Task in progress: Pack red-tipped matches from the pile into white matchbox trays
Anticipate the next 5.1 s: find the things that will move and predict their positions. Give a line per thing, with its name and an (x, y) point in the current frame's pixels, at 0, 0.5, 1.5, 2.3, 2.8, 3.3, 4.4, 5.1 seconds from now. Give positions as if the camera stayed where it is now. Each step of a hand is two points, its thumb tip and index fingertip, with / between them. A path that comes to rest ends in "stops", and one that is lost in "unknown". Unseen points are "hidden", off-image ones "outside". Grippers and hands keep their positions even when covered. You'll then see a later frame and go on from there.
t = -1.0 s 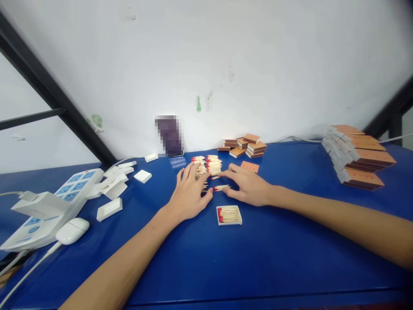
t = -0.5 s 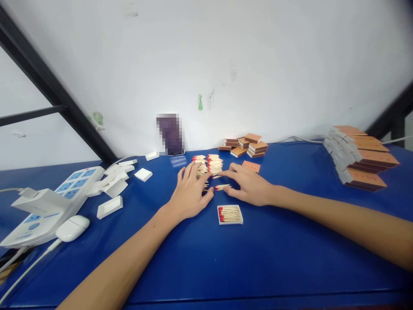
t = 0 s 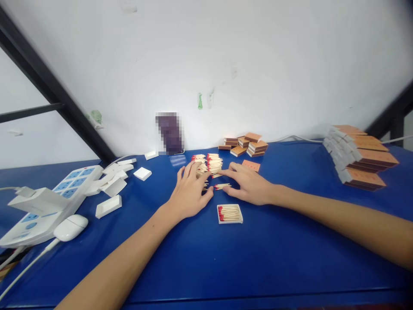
left hand: (211, 186)/(212, 174) (211, 187)/(213, 175) (211, 187)/(212, 176) (212, 187)/(215, 182) (212, 187)/(214, 180) unknown
right hand: (224, 188)/(217, 174) (224, 188)/(216, 174) (224, 186)/(218, 176) (229, 182)/(226, 182) (229, 184)/(222, 184) (229, 186)/(219, 184) (227, 185)/(223, 181) (226, 186)/(223, 183)

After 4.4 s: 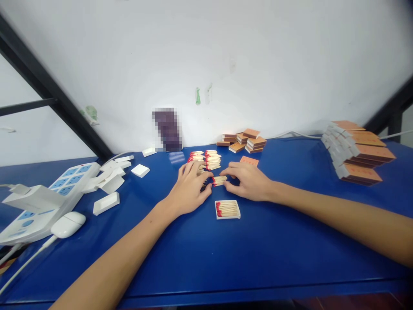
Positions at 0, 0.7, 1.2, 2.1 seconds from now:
left hand: (210, 184)/(213, 178) (211, 183)/(214, 178) (215, 186)/(215, 179) (216, 186)/(210, 187)
right hand: (225, 182)/(221, 178) (224, 183)/(222, 180) (223, 182)/(220, 182) (222, 184)/(228, 186)

